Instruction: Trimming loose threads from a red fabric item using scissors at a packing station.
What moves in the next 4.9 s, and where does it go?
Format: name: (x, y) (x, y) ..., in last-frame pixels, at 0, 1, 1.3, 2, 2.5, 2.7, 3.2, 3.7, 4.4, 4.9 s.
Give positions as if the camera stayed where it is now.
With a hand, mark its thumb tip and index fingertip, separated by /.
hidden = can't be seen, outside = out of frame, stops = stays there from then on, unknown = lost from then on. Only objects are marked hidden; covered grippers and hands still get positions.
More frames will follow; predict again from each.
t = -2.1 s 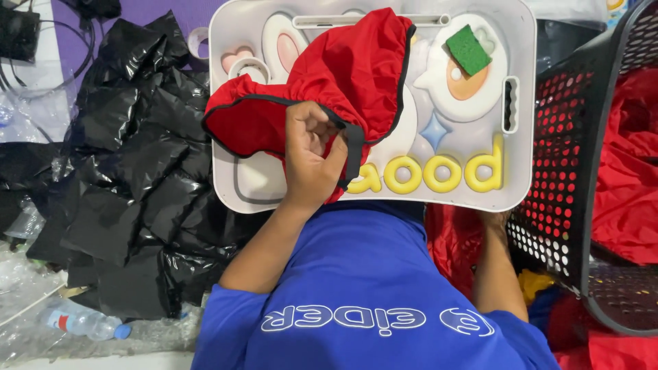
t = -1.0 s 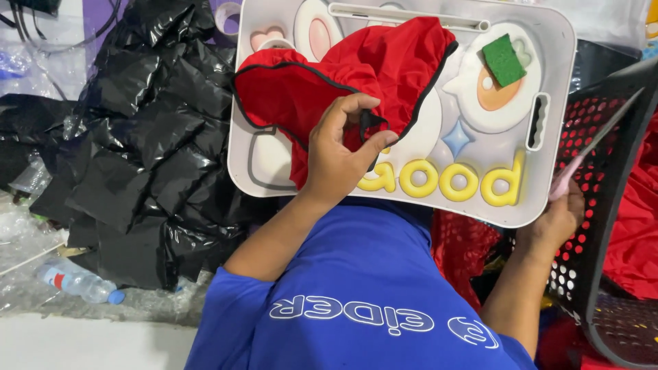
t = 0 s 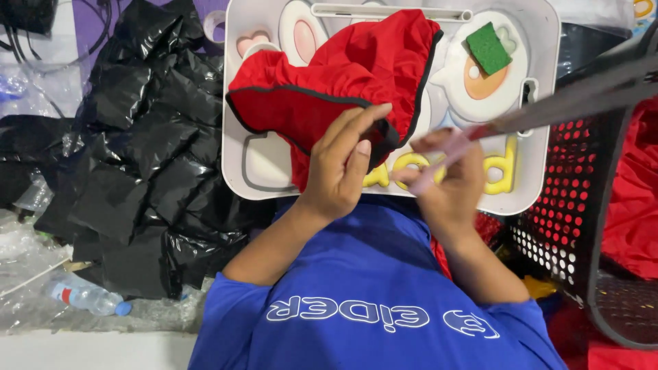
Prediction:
red fabric cover with black trim: (350, 84) (360, 98) (364, 102) (363, 104) (360, 102) (360, 101) (360, 101) (358, 101) (356, 101) (352, 101)
pink-handled scissors: (488, 128) (432, 68) (467, 104) (423, 159) (424, 156) (426, 153) (427, 154) (426, 152) (435, 154) (428, 150)
left hand: (374, 139)/(390, 108) (379, 128)/(375, 131) (368, 117)/(369, 118) (363, 118)/(363, 116) (360, 124)/(357, 119) (360, 129)/(357, 121) (365, 129)/(357, 119) (363, 131)/(354, 123) stops
right hand: (393, 170)/(429, 144) (384, 129)/(396, 112) (420, 169)/(440, 127) (430, 202)/(443, 183) (439, 194)/(444, 184) (441, 193)/(445, 181) (445, 194)/(447, 181) (446, 191)/(449, 180) (442, 198)/(450, 181) (453, 187)/(447, 182)

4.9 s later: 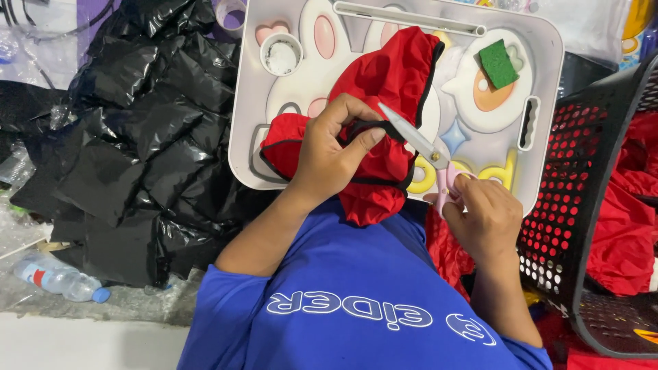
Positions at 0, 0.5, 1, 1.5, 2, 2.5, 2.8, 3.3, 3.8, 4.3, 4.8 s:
red fabric cover with black trim: (375, 101) (371, 98) (366, 95) (366, 93) (370, 94) (378, 87) (385, 86) (385, 86) (381, 86) (391, 95) (393, 98)
pink-handled scissors: (436, 156) (444, 170) (437, 165) (437, 170) (443, 162) (462, 178) (454, 186) (455, 185) (459, 181) (463, 191) (459, 192)
left hand: (383, 132)/(377, 124) (389, 130)/(386, 124) (388, 130)/(385, 128) (387, 130)/(383, 124) (385, 128)/(383, 118) (399, 124)/(406, 137) (403, 126)/(411, 137) (397, 120)/(405, 134) (392, 120)/(396, 135) (399, 138)/(393, 146) (398, 139)/(394, 148)
right hand: (457, 194)/(454, 188) (448, 213)/(458, 196) (458, 208)/(454, 198) (452, 207)/(454, 197) (462, 202)/(459, 197) (436, 221)/(457, 199) (437, 220)/(460, 209) (461, 215)/(468, 208) (462, 225)/(468, 209) (486, 231)/(488, 210) (487, 239)/(487, 213)

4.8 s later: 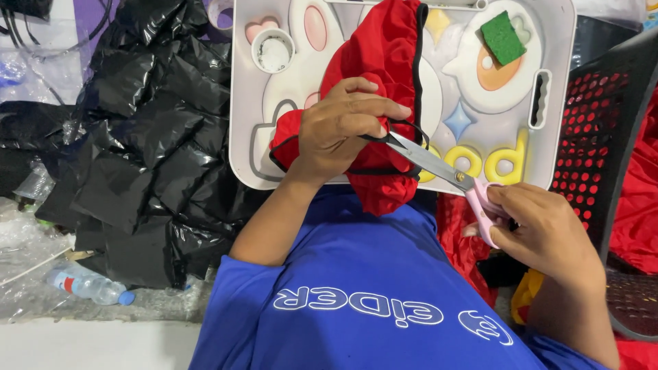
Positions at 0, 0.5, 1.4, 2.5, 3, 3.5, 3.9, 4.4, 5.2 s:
red fabric cover with black trim: (378, 87) (376, 89) (377, 90) (376, 91) (371, 91) (366, 91) (364, 90) (356, 87) (350, 85)
pink-handled scissors: (462, 179) (460, 172) (452, 168) (443, 176) (486, 159) (462, 157) (485, 144) (479, 162) (470, 163)
left hand: (387, 131)/(384, 139) (390, 134)/(383, 133) (373, 140)/(391, 129) (383, 139)/(387, 132) (391, 132)/(394, 120) (383, 131)/(386, 122) (387, 128)/(387, 118) (386, 126)/(378, 124) (384, 124)/(385, 132)
right hand: (493, 226)/(491, 200) (483, 206)/(485, 197) (469, 208)/(479, 191) (449, 227)/(459, 199) (455, 221)/(479, 179) (477, 191)/(486, 175) (484, 187)/(498, 184) (484, 211)/(497, 188) (490, 202)/(500, 190)

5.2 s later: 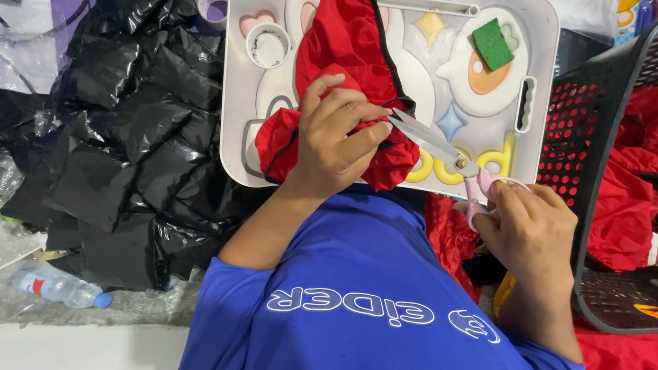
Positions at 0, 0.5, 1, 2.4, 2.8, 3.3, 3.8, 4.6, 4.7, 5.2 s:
pink-handled scissors: (463, 163) (493, 153) (462, 153) (432, 162) (434, 157) (434, 155) (436, 166) (431, 157) (436, 156) (430, 161)
left hand: (384, 123)/(386, 130) (383, 118)/(383, 106) (364, 102)/(377, 98) (373, 115)/(384, 108) (369, 110)/(381, 102) (370, 111)/(382, 106) (370, 108)/(382, 102) (369, 115)/(381, 113) (367, 114)/(381, 111) (372, 116)/(384, 114)
right hand: (481, 202)/(492, 190) (489, 199)/(500, 191) (454, 204)/(462, 186) (441, 210)/(444, 197) (448, 201)/(447, 188) (449, 200)/(449, 187) (433, 213)/(447, 199) (443, 205)/(443, 194) (444, 202)/(447, 190) (441, 207)/(446, 196)

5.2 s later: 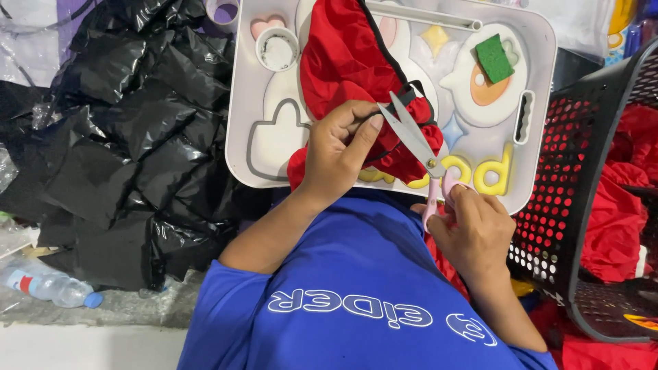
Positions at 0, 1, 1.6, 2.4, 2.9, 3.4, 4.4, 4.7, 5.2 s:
red fabric cover with black trim: (358, 87) (363, 90) (367, 85) (372, 85) (367, 84) (365, 81) (381, 83) (389, 80) (380, 87)
pink-handled scissors: (433, 164) (442, 160) (442, 157) (491, 133) (476, 165) (453, 170) (490, 113) (521, 122) (521, 122)
left hand: (381, 117)/(392, 115) (384, 118)/(395, 119) (383, 114)/(397, 114) (388, 118)/(385, 113) (380, 129)/(382, 134) (377, 121)/(377, 128) (374, 96)/(374, 82) (392, 103)/(394, 96) (392, 106)/(393, 113)
right hand: (442, 210)/(448, 199) (454, 209)/(455, 197) (440, 203)/(452, 192) (433, 192)/(443, 175) (431, 214)/(463, 197) (439, 207)/(458, 210) (488, 150)/(500, 154) (454, 129)/(471, 106) (415, 127)/(426, 133)

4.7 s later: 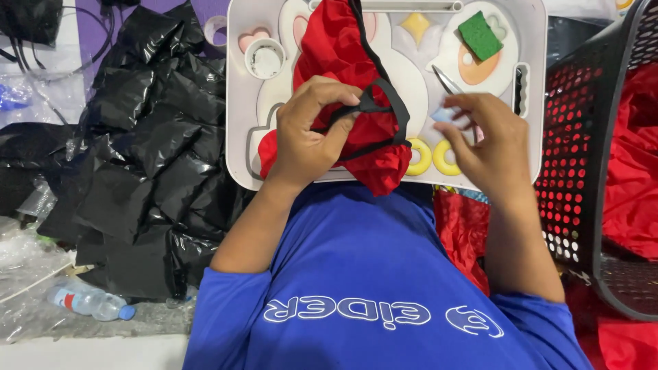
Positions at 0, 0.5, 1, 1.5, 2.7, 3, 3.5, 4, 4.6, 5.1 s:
red fabric cover with black trim: (352, 87) (346, 95) (346, 98) (355, 96) (352, 97) (353, 99) (352, 101) (357, 97) (363, 95) (365, 94)
left hand: (359, 108)/(357, 102) (354, 112)/(357, 118) (363, 125)/(361, 132) (343, 99)/(341, 96) (382, 145)/(373, 98) (378, 145)/(369, 95) (369, 133)/(363, 94) (383, 136)/(372, 108) (380, 133)/(376, 115) (378, 128)/(378, 117)
right hand: (436, 125)/(449, 100) (390, 128)/(402, 132) (407, 124)/(405, 118) (400, 129)/(401, 120) (397, 123)/(392, 117) (404, 120)/(404, 112) (396, 117)/(393, 119) (384, 129)/(385, 126) (391, 126)/(393, 131) (392, 124)/(393, 128)

